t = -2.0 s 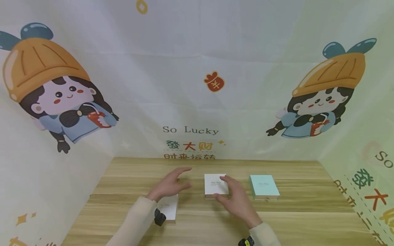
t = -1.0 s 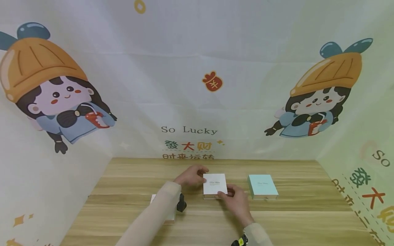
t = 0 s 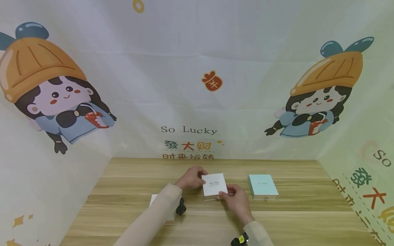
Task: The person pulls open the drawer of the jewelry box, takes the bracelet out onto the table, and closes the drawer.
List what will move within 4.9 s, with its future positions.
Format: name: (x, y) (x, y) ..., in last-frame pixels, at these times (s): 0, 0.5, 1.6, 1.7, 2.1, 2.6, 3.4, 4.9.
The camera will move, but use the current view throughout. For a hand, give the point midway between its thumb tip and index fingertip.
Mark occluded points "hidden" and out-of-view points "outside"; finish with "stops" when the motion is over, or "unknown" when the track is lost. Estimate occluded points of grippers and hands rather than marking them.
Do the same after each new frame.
white jewelry box with drawer: (215, 187) (213, 188) (208, 197) stops
left hand: (201, 175) (198, 181) (200, 195) (199, 195) (198, 195) (196, 194) (206, 193) (205, 195)
right hand: (217, 185) (217, 186) (211, 184) (211, 184) (210, 184) (212, 182) (213, 191) (217, 193)

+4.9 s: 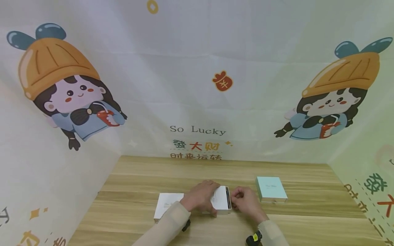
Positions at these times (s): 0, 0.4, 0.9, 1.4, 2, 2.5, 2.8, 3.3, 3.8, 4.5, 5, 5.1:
right hand: (224, 193) (227, 193) (231, 193) (234, 193) (237, 193) (239, 193) (238, 192) (228, 189) (221, 192) (220, 196) stops

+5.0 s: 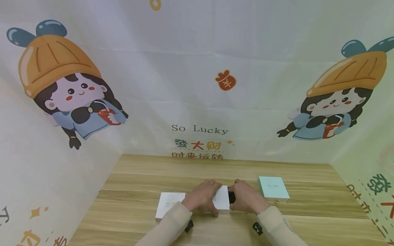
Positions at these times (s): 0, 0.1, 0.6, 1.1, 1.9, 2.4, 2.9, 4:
pale translucent bangle bracelet: (235, 197) (234, 198) (235, 197) (237, 195) (231, 217) (219, 239) outside (219, 244)
right hand: (222, 196) (222, 195) (222, 195) (226, 191) (223, 207) (209, 231) (204, 241) (211, 226)

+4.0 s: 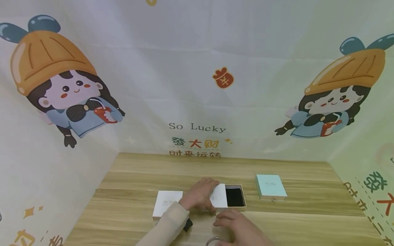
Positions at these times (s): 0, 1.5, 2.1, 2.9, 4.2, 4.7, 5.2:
right hand: (208, 225) (236, 180) (236, 190) (236, 192) (228, 193) (223, 193) (221, 192)

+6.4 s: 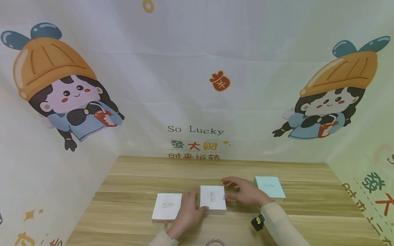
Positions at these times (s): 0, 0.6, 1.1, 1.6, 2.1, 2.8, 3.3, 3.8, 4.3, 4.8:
left hand: (198, 191) (200, 197) (198, 195) (197, 190) (197, 187) (197, 187) (200, 183) (224, 174) (239, 172) (251, 173)
right hand: (216, 183) (214, 187) (217, 192) (217, 199) (215, 205) (215, 204) (225, 194) (247, 185) (259, 184) (269, 184)

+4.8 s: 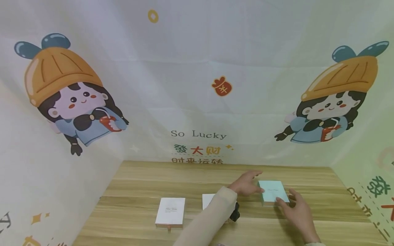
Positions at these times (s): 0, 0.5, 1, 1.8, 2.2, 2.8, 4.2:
mint green jewelry box: (273, 193) (273, 193) (274, 193) (268, 195) (265, 199) (262, 204) (263, 205)
left hand: (254, 177) (256, 181) (255, 182) (249, 191) (248, 195) (251, 202) (258, 197)
right hand: (273, 188) (273, 192) (273, 192) (268, 191) (265, 190) (260, 190) (264, 195)

